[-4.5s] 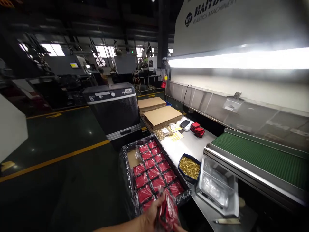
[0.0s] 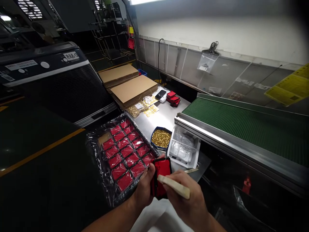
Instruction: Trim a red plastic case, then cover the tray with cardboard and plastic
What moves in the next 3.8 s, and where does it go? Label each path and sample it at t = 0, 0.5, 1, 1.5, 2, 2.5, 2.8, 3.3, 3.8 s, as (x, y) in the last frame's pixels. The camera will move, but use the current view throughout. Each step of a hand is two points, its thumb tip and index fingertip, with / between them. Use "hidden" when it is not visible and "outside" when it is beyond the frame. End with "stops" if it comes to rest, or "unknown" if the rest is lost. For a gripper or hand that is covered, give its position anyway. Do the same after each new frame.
red and black plastic case: (162, 175) (161, 172) (161, 177) (163, 179) (166, 170) (169, 175) (176, 182) (167, 168) (170, 166)
flat beige scraper: (175, 186) (218, 162) (211, 157) (203, 153) stops
left hand: (152, 162)/(159, 154) (147, 156)/(165, 154) (146, 161)/(167, 166) (154, 172)/(161, 161) (174, 191)/(163, 153) (176, 206)/(169, 156) (181, 205)/(178, 163) (174, 177)/(159, 153) (175, 178)/(157, 154)
right hand: (170, 182)/(168, 177) (208, 158)/(210, 158) (207, 155)/(211, 158) unknown

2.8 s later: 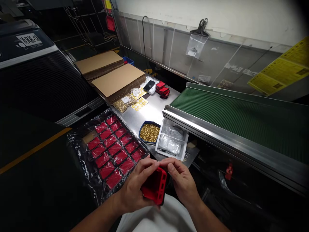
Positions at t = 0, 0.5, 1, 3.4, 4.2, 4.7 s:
red and black plastic case: (155, 185) (148, 170) (149, 169) (138, 186) (159, 210) (149, 193)
metal nail clipper: hidden (194, 155) (191, 154) (185, 181) (214, 147) (223, 136)
left hand: (161, 208)/(158, 165) (154, 180)/(140, 153) (152, 183)/(136, 156) (151, 199)/(121, 175) (144, 231)/(154, 181) (130, 166)/(143, 157)
right hand: (169, 165)/(162, 166) (190, 153)/(189, 154) (191, 154)/(192, 153) (180, 182)/(188, 183) (164, 165)/(161, 172) (219, 135)/(225, 133)

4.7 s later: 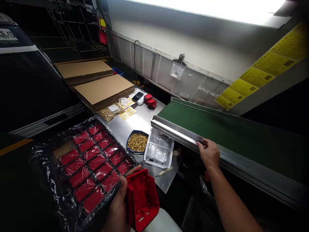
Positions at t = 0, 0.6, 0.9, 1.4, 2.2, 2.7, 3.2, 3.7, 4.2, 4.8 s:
red and black plastic case: (142, 200) (138, 196) (138, 200) (138, 203) (141, 206) (141, 210) (143, 212) (151, 199) (152, 202) (154, 201)
metal nail clipper: (201, 142) (161, 156) (141, 178) (138, 185) (144, 182) (141, 185) (153, 181) (165, 174) (161, 175) (160, 174)
left hand: (124, 174)/(136, 165) (120, 173)/(137, 167) (122, 174)/(138, 169) (125, 178)/(140, 170) (126, 177)/(142, 170) (128, 177)/(144, 173) (129, 179)/(146, 179) (133, 187)/(138, 177) (151, 205)/(149, 188) (151, 207)/(154, 188)
right hand: (198, 141)/(203, 139) (163, 158)/(162, 159) (142, 183)/(141, 185) (139, 187)/(139, 196) (145, 188)/(142, 185) (143, 192)/(141, 190) (154, 188)/(151, 180) (170, 173)/(161, 181) (165, 172)/(159, 178) (163, 167)/(156, 176)

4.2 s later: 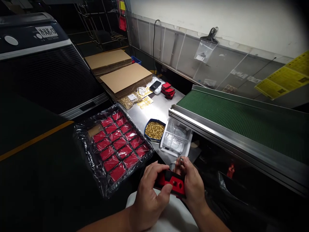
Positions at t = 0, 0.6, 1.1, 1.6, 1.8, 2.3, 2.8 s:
red and black plastic case: (171, 182) (173, 182) (172, 184) (168, 173) (172, 173) (176, 181) (170, 178)
metal nail clipper: (181, 161) (179, 160) (173, 155) (184, 156) (189, 153) (191, 156) (205, 153)
left hand: (171, 185)/(169, 169) (172, 186)/(174, 170) (180, 204)/(173, 177) (168, 188)/(160, 169) (168, 188)/(162, 170) (168, 179)/(165, 182) (175, 196)/(170, 160)
right hand: (185, 159)/(178, 163) (183, 154)/(175, 162) (178, 150)/(171, 161) (188, 153)/(180, 156) (194, 151)/(184, 154) (196, 156)/(185, 159) (206, 154)/(199, 155)

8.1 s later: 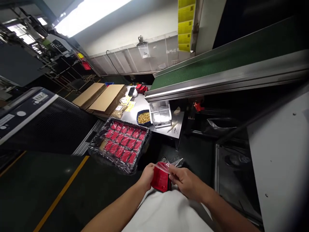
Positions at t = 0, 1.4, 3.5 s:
red and black plastic case: (161, 178) (133, 149) (104, 142)
clear plastic bag: (163, 169) (134, 153) (104, 141)
left hand: (158, 163)/(159, 167) (131, 144)/(134, 143) (108, 143)/(106, 138)
right hand: (171, 176)/(172, 181) (137, 150)/(137, 151) (111, 136)/(116, 136)

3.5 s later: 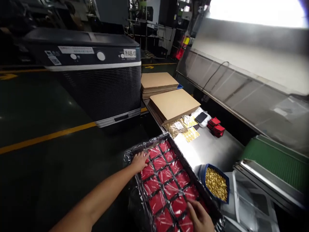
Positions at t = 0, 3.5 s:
brown cardboard sheet: (175, 103) (160, 174)
left hand: (148, 164)/(148, 154) (138, 191)/(133, 181)
right hand: (183, 194)/(182, 192) (191, 180)/(192, 171)

